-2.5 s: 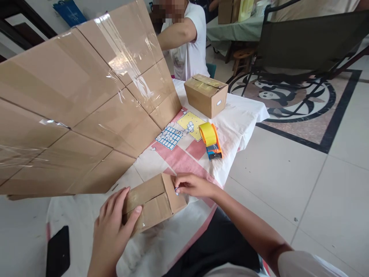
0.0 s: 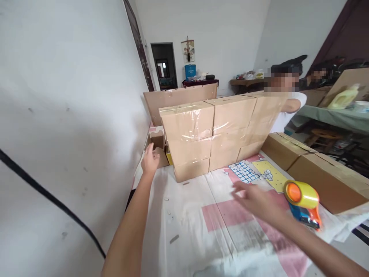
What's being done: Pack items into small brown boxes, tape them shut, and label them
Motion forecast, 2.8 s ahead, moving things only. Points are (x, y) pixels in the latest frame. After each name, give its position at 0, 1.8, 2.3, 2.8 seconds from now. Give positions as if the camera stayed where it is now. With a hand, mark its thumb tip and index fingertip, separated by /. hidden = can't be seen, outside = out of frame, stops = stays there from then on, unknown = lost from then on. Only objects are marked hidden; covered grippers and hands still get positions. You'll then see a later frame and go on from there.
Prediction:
small brown cardboard box: (157, 148) (229, 234) (236, 216) (249, 236)
yellow snack box: (169, 156) (295, 193) (240, 203) (239, 217)
left hand: (157, 156)/(154, 148) (195, 205)/(190, 198) (206, 210)/(199, 212) (207, 228)/(205, 234)
right hand: (237, 194)/(234, 190) (346, 215)/(335, 204) (276, 215)/(257, 194) (266, 223)/(257, 216)

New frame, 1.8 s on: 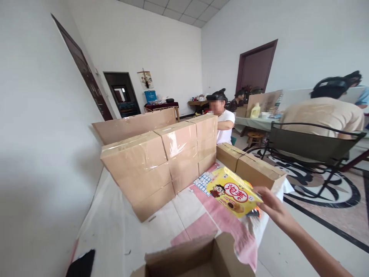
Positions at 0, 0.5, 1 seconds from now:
small brown cardboard box: (190, 260) (196, 235) (208, 251)
yellow snack box: (234, 193) (195, 220) (200, 234)
left hand: (155, 243)/(148, 238) (167, 244)/(161, 250) (170, 266)/(167, 275)
right hand: (255, 201)/(251, 194) (220, 220)/(205, 206) (218, 230)/(211, 227)

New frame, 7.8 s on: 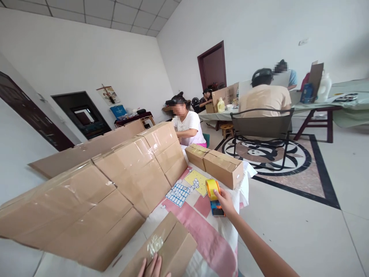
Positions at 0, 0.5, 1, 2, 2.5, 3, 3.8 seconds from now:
small brown cardboard box: hidden hidden (158, 259) outside stops
tape dispenser with yellow tape roll: (214, 196) (215, 198) (214, 199) (222, 239) (244, 264) outside (209, 205)
right hand: (214, 189)/(211, 190) (215, 191)/(211, 191) (213, 191)/(210, 193) (232, 228)/(231, 241) (249, 234)/(246, 251) unknown

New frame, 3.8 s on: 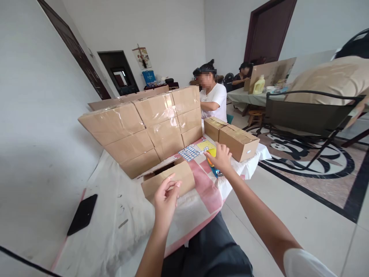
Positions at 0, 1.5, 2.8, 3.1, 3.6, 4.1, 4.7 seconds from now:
small brown cardboard box: (168, 180) (168, 183) (159, 176) (159, 173) (157, 174) (155, 173) (156, 169)
left hand: (180, 181)/(174, 173) (162, 185)/(167, 177) (164, 190)/(161, 176) (164, 190)/(161, 174) (164, 190)/(160, 175) (163, 190)/(159, 174) (161, 183)/(161, 175)
right hand: (202, 154)/(208, 151) (166, 165)/(167, 166) (186, 152)/(188, 151) (187, 154)/(188, 153) (186, 152)/(188, 151) stops

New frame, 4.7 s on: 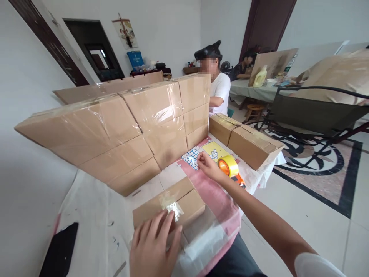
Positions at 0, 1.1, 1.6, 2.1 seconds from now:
small brown cardboard box: (170, 209) (225, 207) stops
small white label sticker: (199, 158) (222, 212) (255, 185) (227, 184)
left hand: (176, 223)/(174, 209) (207, 160)/(203, 159) unknown
right hand: (198, 162)/(197, 161) (220, 209)/(227, 210) (261, 186)/(257, 182) (229, 181)/(227, 180)

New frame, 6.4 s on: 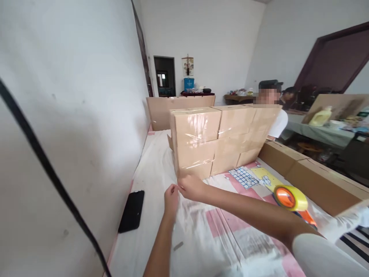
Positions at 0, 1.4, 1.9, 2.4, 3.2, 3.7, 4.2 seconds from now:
small brown cardboard box: hidden (150, 155) (142, 154) (142, 154) hidden hidden (249, 221)
light blue snack pouch: hidden hidden hidden (163, 157) (172, 195) (295, 220) (349, 169)
left hand: (179, 185)/(178, 193) (166, 184)/(168, 187) (165, 184)/(167, 187) (163, 185)/(164, 186) unknown
right hand: (180, 187)/(182, 188) (153, 147)/(159, 144) unknown

